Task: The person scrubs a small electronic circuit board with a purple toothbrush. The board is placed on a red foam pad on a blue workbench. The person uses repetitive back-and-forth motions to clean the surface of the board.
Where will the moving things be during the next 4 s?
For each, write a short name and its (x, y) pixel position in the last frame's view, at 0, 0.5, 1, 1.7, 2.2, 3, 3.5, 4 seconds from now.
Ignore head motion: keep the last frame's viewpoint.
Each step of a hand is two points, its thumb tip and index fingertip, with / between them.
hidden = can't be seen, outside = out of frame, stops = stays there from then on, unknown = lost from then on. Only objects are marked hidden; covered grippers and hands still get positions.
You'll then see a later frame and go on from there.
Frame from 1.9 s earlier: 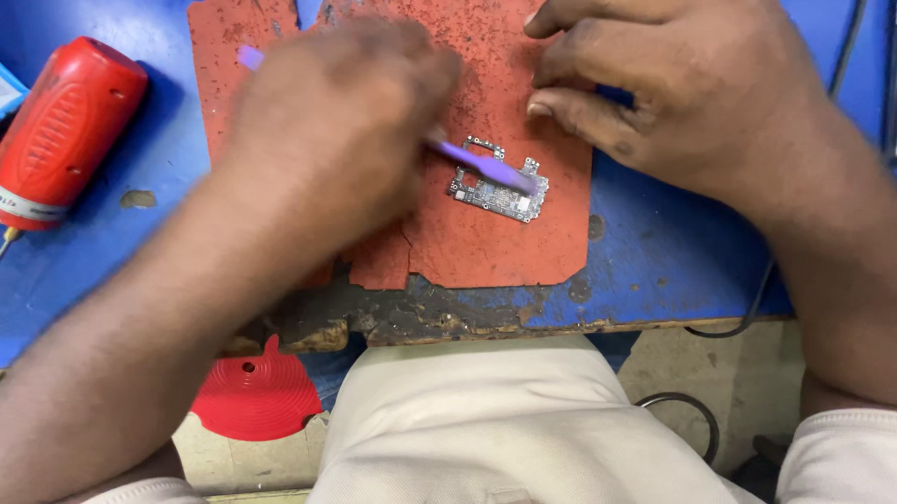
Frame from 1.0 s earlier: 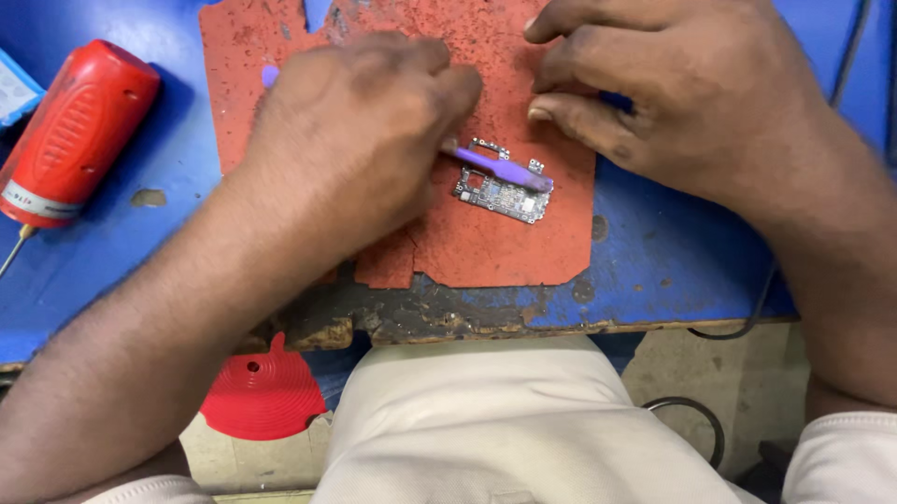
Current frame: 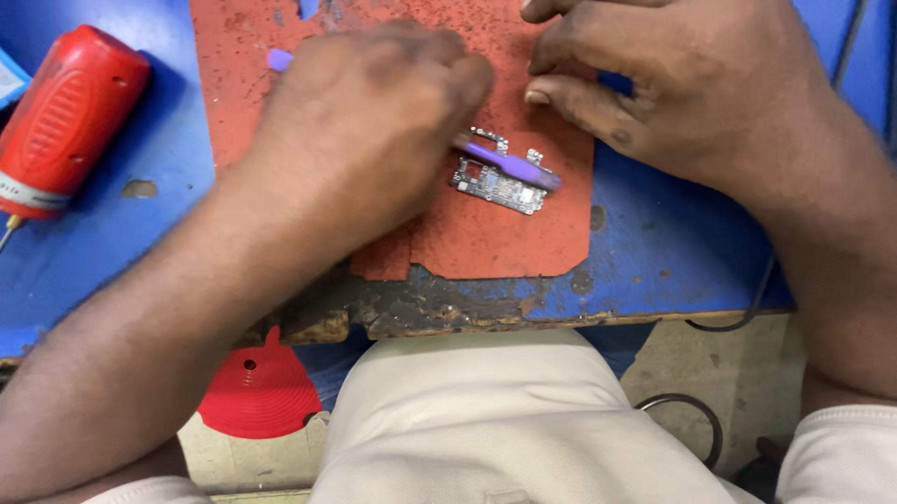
purple toothbrush: (451, 139) (659, 77) (668, 61) (608, 75) (575, 124) (583, 110) (566, 113) (590, 106)
small circuit board: (500, 181) (500, 181) (500, 181) (509, 179) (499, 171) (477, 138) stops
left hand: (444, 111)/(452, 100) (502, 72)/(502, 67) (456, 64)/(477, 6) (465, 204)/(487, 123) (465, 210)/(460, 110) (450, 186)/(445, 76) (440, 186)/(438, 81) (437, 189)/(440, 86)
right hand: (550, 97)/(561, 68) (566, 115)/(555, 18) (583, 100)/(584, 68) (612, 91)/(618, 54) (593, 151)/(582, 116) (595, 137)/(606, 97) (575, 144)/(590, 107) (596, 128)/(604, 96)

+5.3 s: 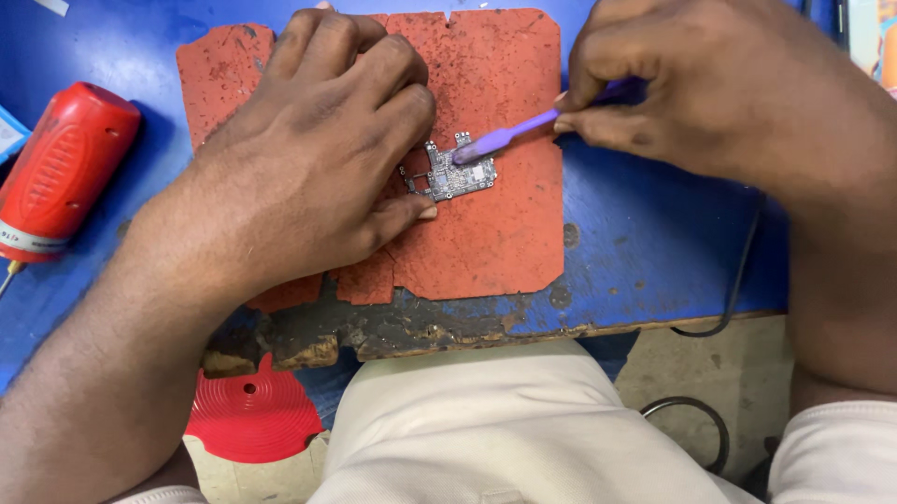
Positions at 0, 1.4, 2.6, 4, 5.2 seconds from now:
purple toothbrush: (563, 113) (519, 140) (560, 121) (509, 154) (527, 135)
right hand: (569, 134)/(584, 104) (537, 169)/(540, 140) (570, 148)/(576, 118) (537, 185)/(537, 159) (550, 160)/(563, 131)

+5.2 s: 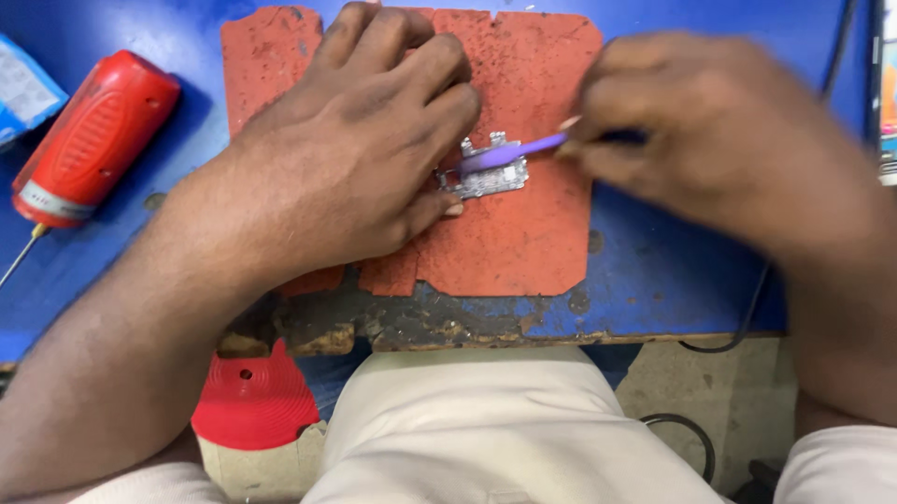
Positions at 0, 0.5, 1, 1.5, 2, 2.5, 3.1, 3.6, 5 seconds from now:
purple toothbrush: (565, 139) (599, 128) (547, 151) (594, 127) (544, 149) (579, 131) (597, 130) (562, 153) (600, 116)
right hand: (585, 165)/(602, 137) (602, 149)/(613, 122) (566, 177)/(595, 151) (597, 143)/(611, 111) (569, 178)/(583, 151) (588, 158)/(607, 128) (596, 149)/(605, 122) (579, 163)/(594, 149) (609, 107)/(616, 101)

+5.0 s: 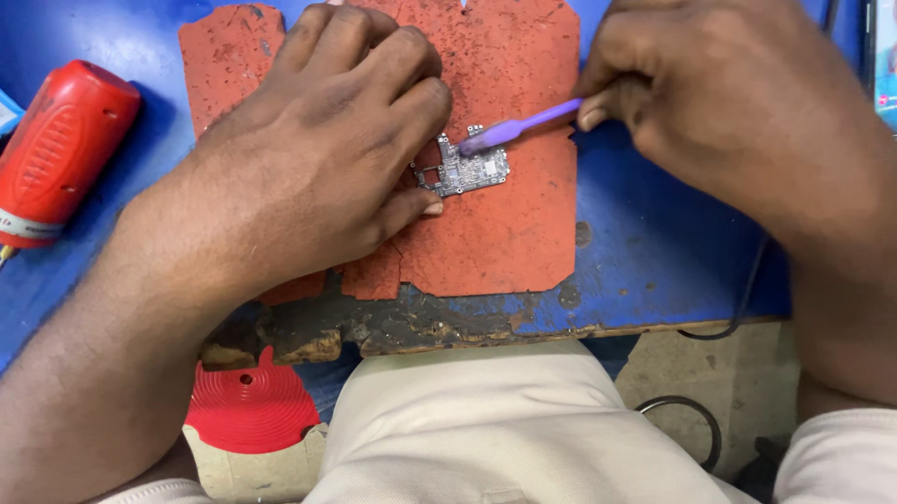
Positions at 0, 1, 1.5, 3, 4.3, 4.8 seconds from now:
purple toothbrush: (577, 104) (567, 111) (532, 138) (538, 142) (580, 125) (528, 139)
left hand: (421, 209)/(416, 111) (424, 213)/(419, 113) (425, 212)/(421, 113) (392, 185)/(413, 112) (394, 168)/(413, 112) (387, 170)/(413, 111)
right hand: (587, 93)/(593, 87) (597, 103)/(582, 108) (552, 143)/(565, 139) (565, 143)/(568, 142) (607, 125)/(591, 115) (554, 142)/(553, 135)

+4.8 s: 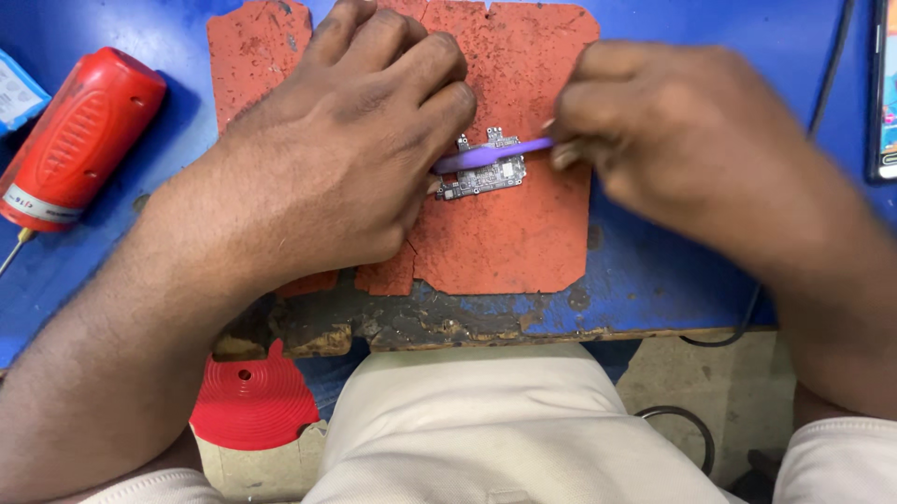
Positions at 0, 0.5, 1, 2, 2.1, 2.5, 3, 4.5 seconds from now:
purple toothbrush: (549, 143) (583, 126) (555, 142) (597, 130) (570, 139) (557, 142) (582, 122) (581, 124)
left hand: (410, 168)/(439, 111) (445, 212)/(447, 116) (448, 210)/(444, 118) (436, 191)/(448, 110) (434, 182)/(448, 110) (436, 179)/(449, 100) (431, 190)/(445, 110) (440, 194)/(449, 116)
right hand: (575, 147)/(575, 140) (622, 126)/(590, 120) (578, 147)/(575, 144) (641, 125)/(614, 118) (606, 134)/(582, 126) (597, 150)/(589, 142) (636, 126)/(581, 112) (624, 122)/(588, 114)

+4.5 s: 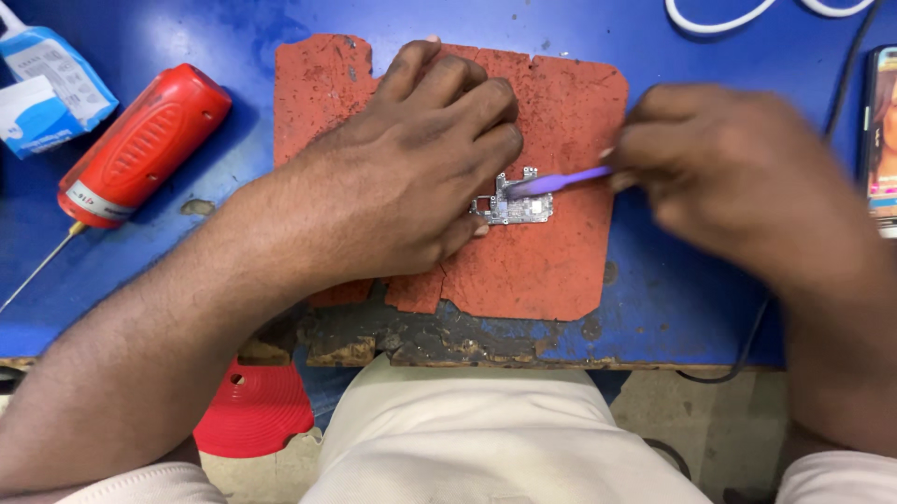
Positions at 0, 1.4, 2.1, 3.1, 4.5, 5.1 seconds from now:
purple toothbrush: (607, 171) (608, 174) (616, 167) (595, 178) (564, 184) (573, 186)
left hand: (472, 223)/(489, 154) (446, 219)/(487, 154) (448, 220)/(483, 156) (451, 215)/(485, 151) (445, 223)/(487, 142) (446, 220)/(489, 145)
right hand: (646, 173)/(614, 163) (633, 167)/(604, 156) (653, 166)/(626, 161) (633, 175)/(602, 171) (588, 200)/(582, 190) (606, 196)/(590, 198)

